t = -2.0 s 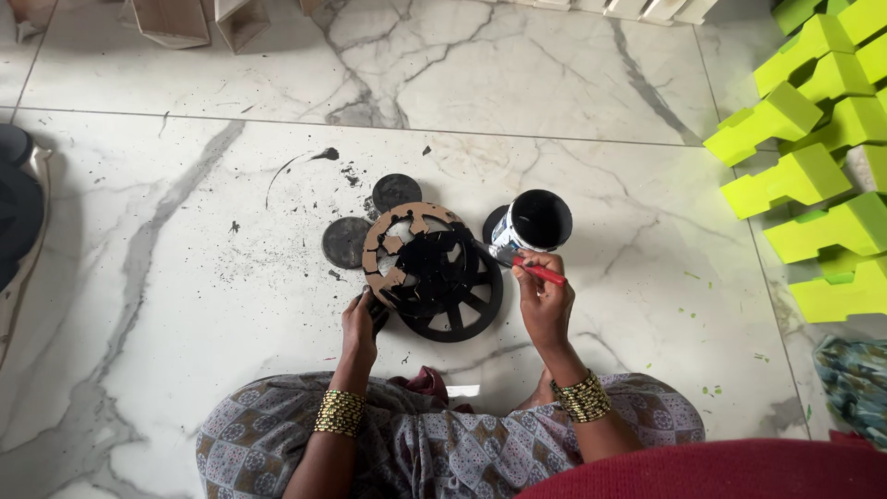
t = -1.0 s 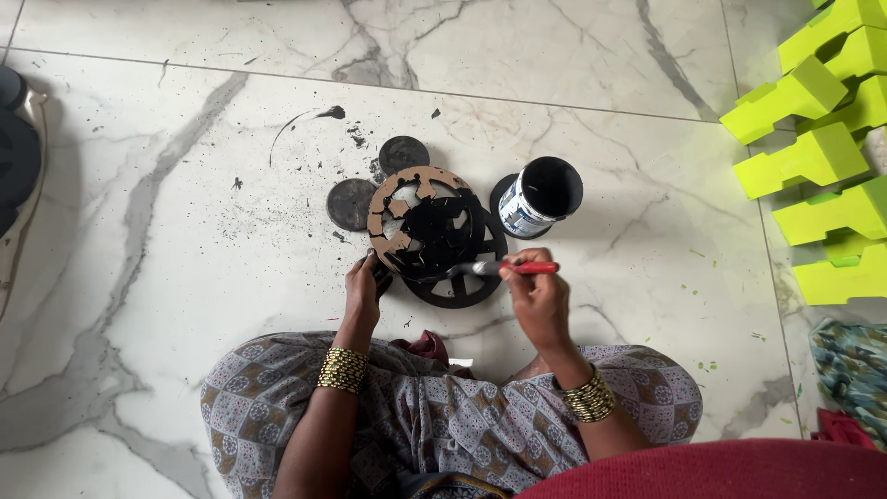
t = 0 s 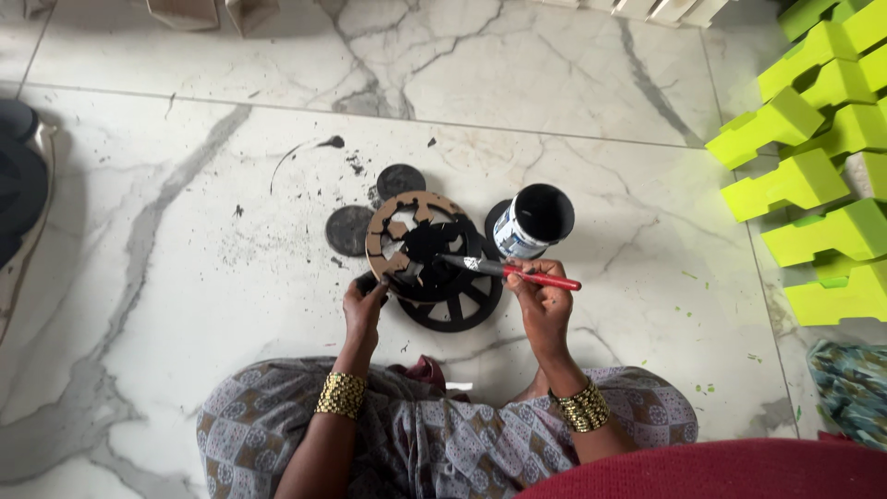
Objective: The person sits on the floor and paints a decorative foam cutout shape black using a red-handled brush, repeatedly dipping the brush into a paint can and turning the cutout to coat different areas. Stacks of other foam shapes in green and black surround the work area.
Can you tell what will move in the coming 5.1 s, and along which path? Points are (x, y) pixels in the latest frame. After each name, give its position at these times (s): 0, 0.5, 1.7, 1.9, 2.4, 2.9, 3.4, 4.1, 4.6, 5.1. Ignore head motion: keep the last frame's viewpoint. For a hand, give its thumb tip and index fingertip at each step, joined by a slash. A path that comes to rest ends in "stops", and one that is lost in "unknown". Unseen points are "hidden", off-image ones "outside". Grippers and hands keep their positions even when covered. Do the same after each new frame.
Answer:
red-handled paintbrush: (510, 270) (565, 273) (547, 264) (521, 278) (565, 261) (534, 271) (614, 234) (655, 245) (577, 261) (552, 263)
tan and black wheel-shaped foam cutout: (423, 245) (440, 254) (442, 251) (440, 252) (435, 249) (440, 246) (446, 247) (448, 251) (450, 256) (460, 254)
left hand: (384, 280)/(380, 274) (402, 299)/(388, 285) (396, 291)/(385, 275) (396, 291)/(383, 275) (391, 286)/(379, 272) (393, 286)/(381, 271) (397, 284)/(385, 268) (400, 289)/(388, 272) (400, 292)/(389, 274) (404, 289)/(397, 269)
right hand: (514, 276)/(524, 270) (575, 283)/(588, 281) (543, 281)/(553, 278) (524, 285)/(533, 280) (571, 273)/(586, 268) (535, 284)/(541, 283) (617, 243)/(625, 241) (666, 252)/(685, 255) (586, 267)/(599, 263) (558, 273)/(565, 271)

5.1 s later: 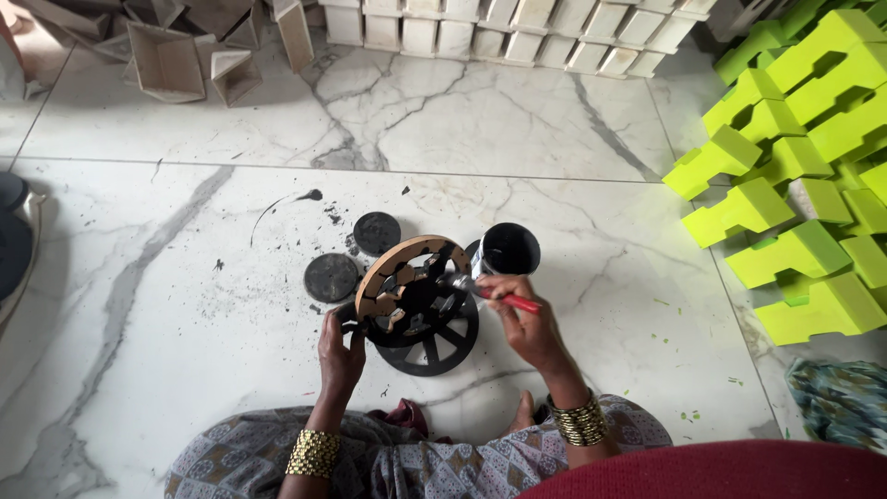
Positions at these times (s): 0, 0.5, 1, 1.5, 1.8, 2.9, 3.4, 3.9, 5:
red-handled paintbrush: (485, 291) (508, 293) (487, 305) (509, 290) (518, 284) (595, 266) (549, 263) (608, 293) (502, 336)
tan and black wheel-shaped foam cutout: (413, 290) (418, 292) (417, 294) (418, 295) (420, 295) (415, 286) (421, 288) (417, 301) (420, 314)
left hand: (361, 326)/(352, 307) (365, 326)/(357, 307) (362, 330)/(356, 309) (365, 329)/(358, 310) (364, 329)/(357, 309) (368, 323)/(357, 308) (371, 325)/(361, 309) (367, 339)/(355, 326) (367, 353)/(355, 339)
right hand: (492, 300)/(496, 297) (511, 302)/(518, 296) (493, 312)/(500, 305) (510, 295)/(521, 287) (520, 290)/(530, 283) (599, 271)/(615, 267) (551, 265)/(557, 261) (623, 297)/(634, 303) (508, 346)/(514, 344)

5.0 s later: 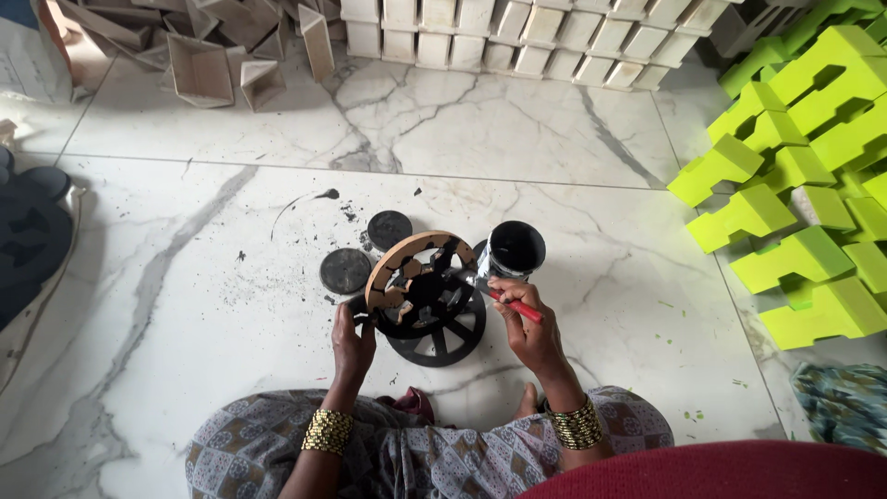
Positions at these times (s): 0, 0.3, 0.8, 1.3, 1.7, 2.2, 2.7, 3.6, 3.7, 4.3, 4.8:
red-handled paintbrush: (493, 292) (495, 291) (501, 287) (504, 281) (471, 287) (479, 299) (473, 296) (462, 310) (459, 313) stops
tan and black wheel-shaped foam cutout: (421, 284) (420, 282) (420, 282) (413, 276) (404, 266) (411, 271) stops
left hand: (372, 318)/(362, 304) (371, 314)/(364, 299) (371, 316)/(363, 300) (370, 311)/(358, 299) (366, 298)/(356, 288) (368, 303)/(359, 289) stops
right hand: (499, 301)/(504, 299) (497, 302)/(502, 299) (507, 290)/(517, 283) (508, 289)/(517, 283) (479, 290)/(484, 284) (488, 310)/(488, 315) (483, 305)/(486, 307) (468, 316)/(475, 311) (465, 317)/(473, 311) (458, 317)/(463, 312) (458, 319)/(463, 314)

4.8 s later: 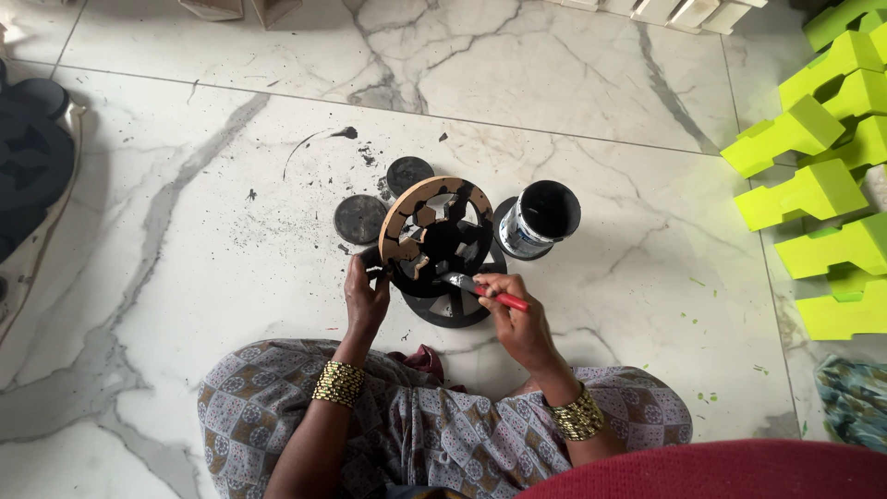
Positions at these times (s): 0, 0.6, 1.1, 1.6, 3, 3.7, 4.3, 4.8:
red-handled paintbrush: (480, 288) (484, 283) (627, 241) (573, 200) (423, 415) (440, 409) (435, 401) (444, 405)
tan and black wheel-shaped foam cutout: (435, 237) (439, 238) (443, 232) (432, 200) (370, 314) (367, 319) (376, 314) (380, 301)
left hand: (388, 269)/(377, 253) (386, 270)/(378, 252) (393, 262)/(385, 243) (385, 231)/(375, 210) (324, 350)/(312, 334) (321, 353)/(308, 334) (328, 346)/(315, 328) (337, 335)/(318, 316)
right hand: (484, 296)/(491, 291) (486, 289)/(496, 286) (628, 248)/(651, 250) (570, 205)/(578, 202) (435, 424)/(447, 419) (443, 418)/(451, 415) (445, 409)/(438, 418) (451, 419)/(455, 417)

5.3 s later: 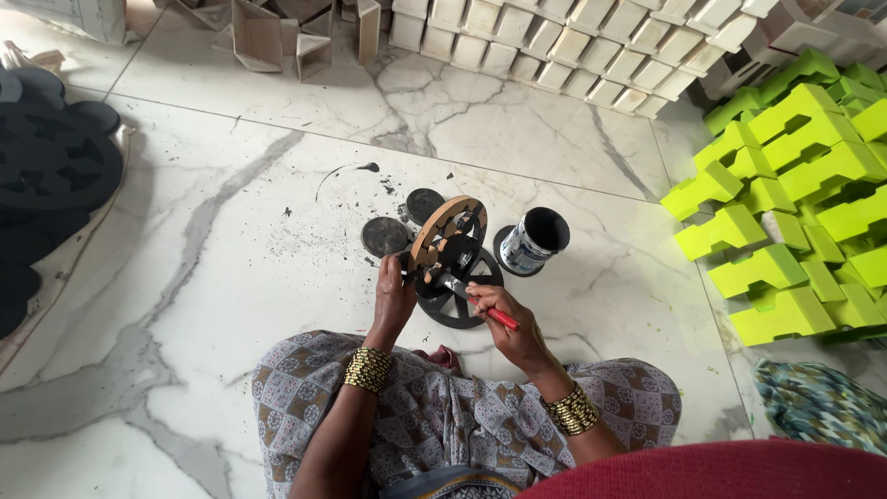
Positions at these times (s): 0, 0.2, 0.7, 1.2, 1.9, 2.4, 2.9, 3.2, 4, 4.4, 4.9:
red-handled paintbrush: (474, 299) (467, 295) (477, 300) (476, 322) (606, 226) (588, 206) (635, 223) (636, 254) (578, 288) (506, 292) (509, 299)
tan and black wheel-shaped foam cutout: (448, 247) (449, 251) (456, 253) (467, 250) (482, 226) (496, 212) (501, 221) (496, 231) (471, 242) (474, 244) (479, 245)
left hand: (412, 274)/(406, 257) (411, 276)/(406, 257) (416, 279)/(413, 260) (420, 274)/(419, 253) (442, 248)/(441, 230) (456, 235)/(458, 211) (461, 245)/(462, 221) (458, 258)/(457, 233) (437, 267)/(431, 248) (441, 268)/(435, 251) (445, 271)/(441, 252)
right hand: (478, 310)/(481, 308) (471, 304)/(475, 303) (482, 313)/(484, 310) (485, 333)/(487, 335) (612, 236)/(622, 232) (587, 211)/(590, 210) (641, 226)/(651, 226) (651, 256)/(657, 260) (590, 294)/(601, 294) (512, 302)/(515, 301) (511, 311)/(513, 310)

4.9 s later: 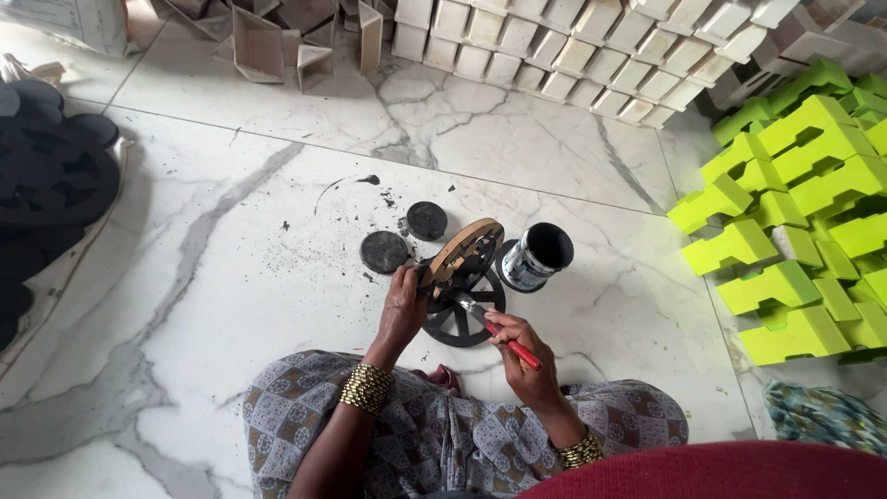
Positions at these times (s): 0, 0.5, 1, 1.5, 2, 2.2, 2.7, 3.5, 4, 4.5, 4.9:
red-handled paintbrush: (492, 326) (483, 336) (485, 335) (475, 329) (474, 330) (493, 331) (474, 326) (480, 290) (492, 292) (515, 311) (508, 313)
right hand: (494, 338)/(495, 338) (493, 344)/(489, 346) (498, 350)/(496, 355) (499, 347)/(489, 347) (481, 345)/(486, 345) (498, 342)/(503, 345) (485, 342)/(490, 344) (482, 300)/(494, 297) (494, 301)/(509, 301) (518, 322)/(532, 326) (513, 324)/(524, 326)

